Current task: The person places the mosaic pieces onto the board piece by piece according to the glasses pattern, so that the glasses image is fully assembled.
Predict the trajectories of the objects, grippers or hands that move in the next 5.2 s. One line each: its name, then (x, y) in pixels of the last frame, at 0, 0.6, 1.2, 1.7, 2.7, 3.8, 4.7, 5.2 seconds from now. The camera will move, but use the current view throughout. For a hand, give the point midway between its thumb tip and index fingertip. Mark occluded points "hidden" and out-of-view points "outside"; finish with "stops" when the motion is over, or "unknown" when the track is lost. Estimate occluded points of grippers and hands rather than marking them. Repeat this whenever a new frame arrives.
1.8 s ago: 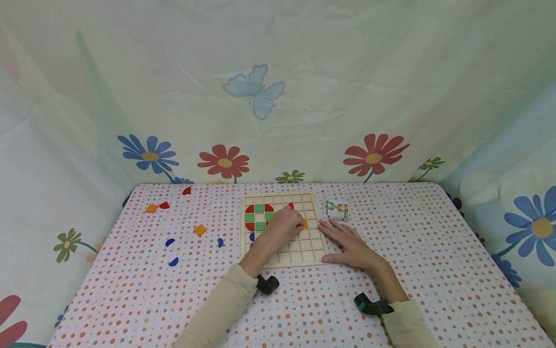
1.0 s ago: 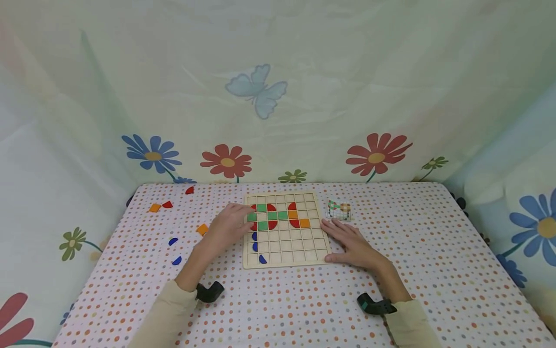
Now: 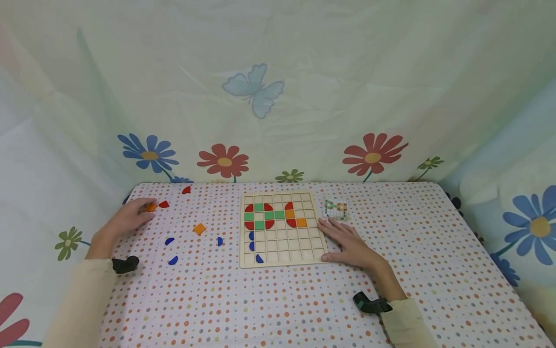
orange square tile: (150, 207) (151, 207) (239, 194) (299, 202) stops
red quarter-circle tile: (186, 190) (186, 190) (186, 190) (186, 190) (186, 190) (186, 189) (187, 190) (208, 190)
left hand: (167, 207) (163, 208) (251, 198) (310, 207) (312, 209) (200, 188) (200, 192) (222, 193)

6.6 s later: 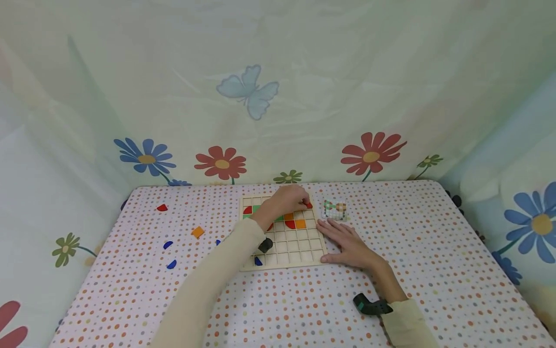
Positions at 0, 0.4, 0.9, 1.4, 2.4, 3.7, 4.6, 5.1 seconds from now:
orange square tile: (198, 232) (198, 232) (198, 232) (198, 232) hidden (200, 232) (257, 216) (299, 213)
left hand: (319, 208) (319, 208) (320, 208) (317, 209) (240, 214) (213, 235) (269, 220) (312, 216)

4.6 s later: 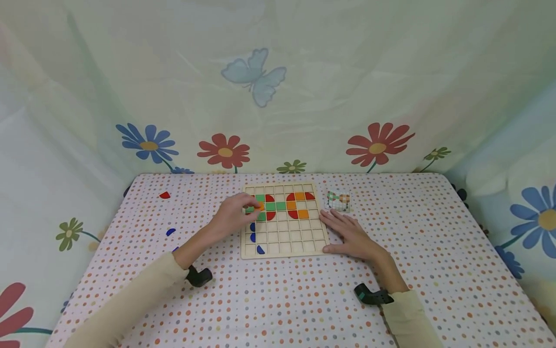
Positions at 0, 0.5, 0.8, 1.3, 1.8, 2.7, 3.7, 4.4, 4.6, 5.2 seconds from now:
orange square tile: (260, 207) (302, 205) (315, 205) stops
left hand: (272, 211) (316, 208) (326, 210) stops

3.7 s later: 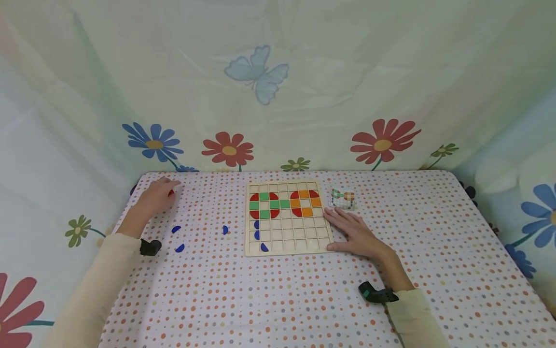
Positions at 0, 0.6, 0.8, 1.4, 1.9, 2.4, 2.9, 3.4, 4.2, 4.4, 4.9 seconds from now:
red quarter-circle tile: hidden (169, 194) (169, 195) (168, 195) (167, 196) (167, 195) (166, 193) (181, 182) (315, 210) stops

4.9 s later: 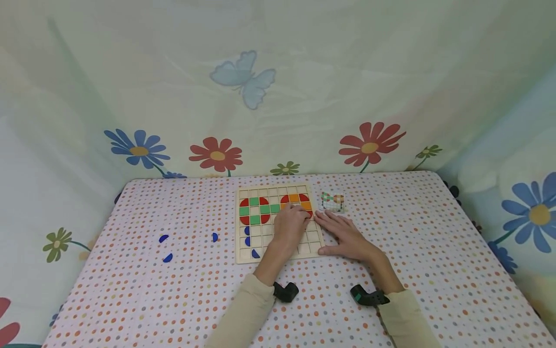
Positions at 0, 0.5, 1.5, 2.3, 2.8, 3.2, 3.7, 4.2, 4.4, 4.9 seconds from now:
blue semicircle tile: (215, 237) (215, 237) (215, 237) (216, 237) (216, 237) (216, 237) (216, 237) (282, 233) (304, 226) (310, 225)
left hand: (323, 218) (320, 219) (215, 226) (228, 242) (228, 242) (228, 242) (229, 241) (293, 236) (316, 231) (323, 226)

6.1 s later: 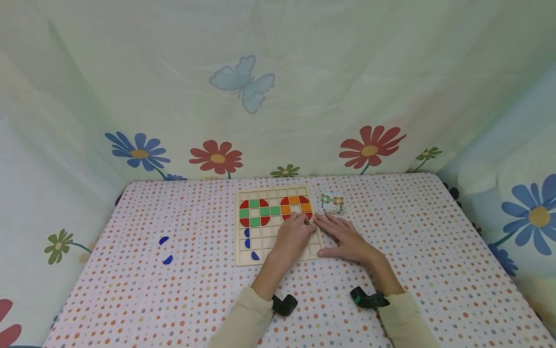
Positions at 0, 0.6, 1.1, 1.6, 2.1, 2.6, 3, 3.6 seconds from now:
left hand: (327, 229) (328, 229) (324, 230) (317, 226) (242, 216) (179, 238) (178, 242) (176, 243)

